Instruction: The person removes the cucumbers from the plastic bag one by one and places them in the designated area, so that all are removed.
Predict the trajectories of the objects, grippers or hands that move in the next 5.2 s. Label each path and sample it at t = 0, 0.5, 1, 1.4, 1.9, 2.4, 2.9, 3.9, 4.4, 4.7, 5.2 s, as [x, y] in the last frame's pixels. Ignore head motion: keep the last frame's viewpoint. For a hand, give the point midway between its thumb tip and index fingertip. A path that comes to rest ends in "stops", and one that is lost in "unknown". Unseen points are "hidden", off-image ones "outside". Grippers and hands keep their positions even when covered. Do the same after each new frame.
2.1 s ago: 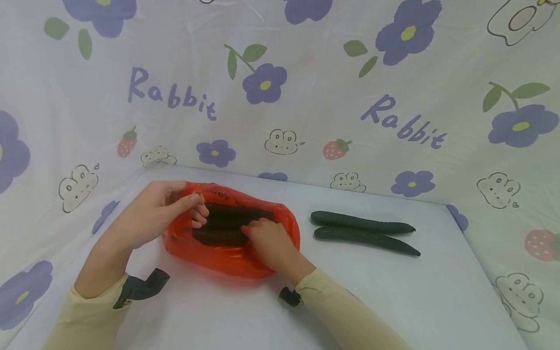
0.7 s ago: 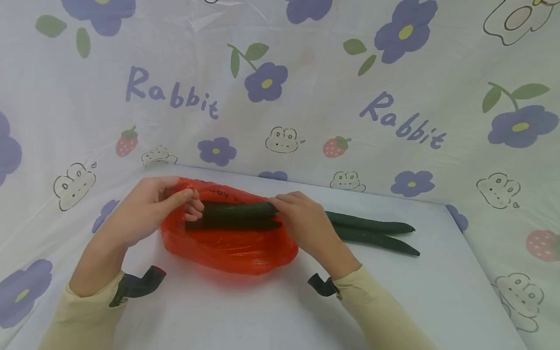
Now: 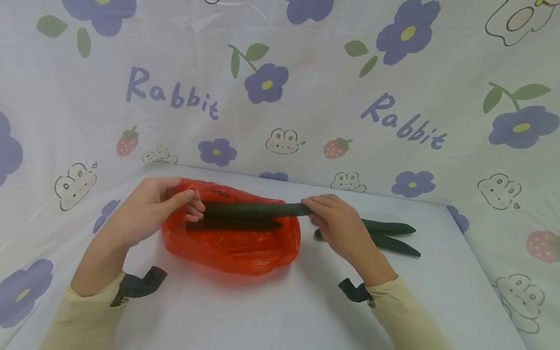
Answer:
slender cucumber: [258, 210] [280, 214] [304, 216] [326, 215] [346, 220] [350, 235] [350, 240] [355, 254] [353, 258] [352, 260] [355, 254]
right hand: [309, 207] [328, 211] [347, 214] [365, 217] [382, 224] [395, 233] [395, 246] [388, 254] [387, 255] [385, 253] [377, 241]

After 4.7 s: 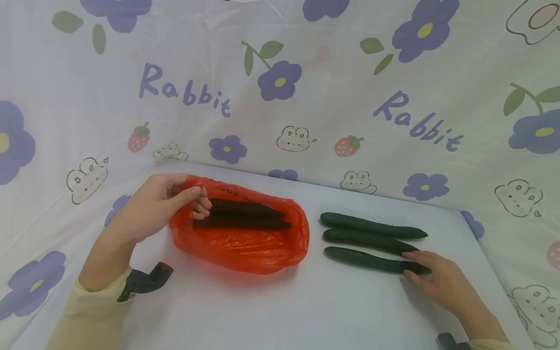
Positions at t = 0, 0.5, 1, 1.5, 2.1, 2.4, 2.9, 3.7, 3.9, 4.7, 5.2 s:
slender cucumber: [374, 261] [385, 253] stops
right hand: [396, 255] [389, 243] [364, 224] [344, 211] [321, 202] [302, 203] [279, 211] [260, 218] [258, 217] [255, 205] [254, 206]

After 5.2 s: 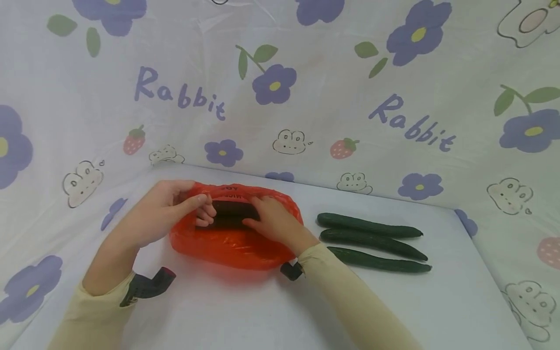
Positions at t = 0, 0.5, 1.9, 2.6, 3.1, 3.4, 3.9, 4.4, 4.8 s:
thick cucumber: [235, 209] [235, 210] [233, 206] [250, 208] [264, 207] [273, 206] [288, 206] [309, 210] [323, 222]
right hand: [251, 209] [251, 210] [253, 202] [274, 203] [294, 204] [305, 203] [317, 205] [335, 211] [349, 220]

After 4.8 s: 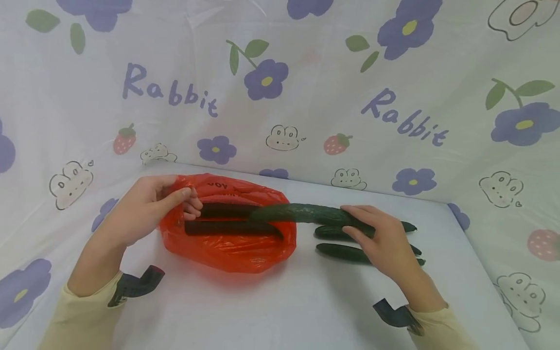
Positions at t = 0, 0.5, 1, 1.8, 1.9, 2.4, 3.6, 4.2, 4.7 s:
thick cucumber: [313, 214] [334, 224] [351, 230] [375, 257] [378, 258] [393, 258] [384, 268] [381, 270] [379, 268]
right hand: [342, 215] [358, 223] [375, 234] [397, 252] [400, 253] [402, 255] [394, 264] [392, 266] [389, 265]

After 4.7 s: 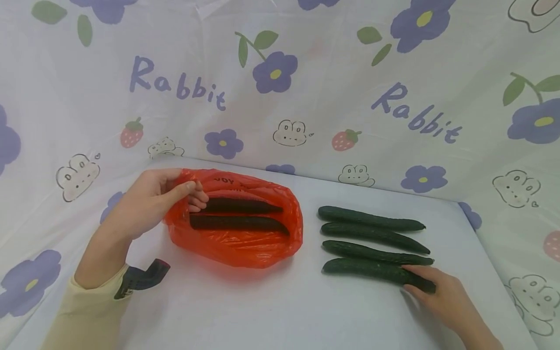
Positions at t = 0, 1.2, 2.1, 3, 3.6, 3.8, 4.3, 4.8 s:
right hand: [395, 268] [391, 238] [345, 202] [311, 198] [288, 200] [282, 198] [268, 201] [258, 207]

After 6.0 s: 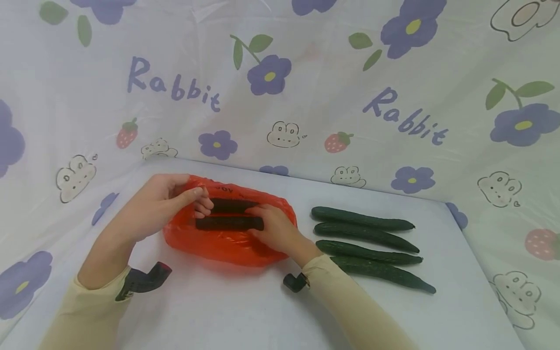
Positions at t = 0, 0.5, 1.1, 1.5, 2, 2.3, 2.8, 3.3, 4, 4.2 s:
red plastic bag: [230, 234] [230, 235] [231, 228] [231, 224] [230, 221] [230, 221] [229, 219] [230, 219] [231, 219] hidden
dark curved cucumber: [241, 224] [241, 223] [241, 220] [239, 211] [237, 202] [238, 199] [242, 196] [249, 198] [266, 201] [272, 202]
right hand: [255, 218] [255, 219] [255, 215] [253, 208] [250, 201] [249, 195] [258, 193] [275, 195] [305, 201] [311, 203]

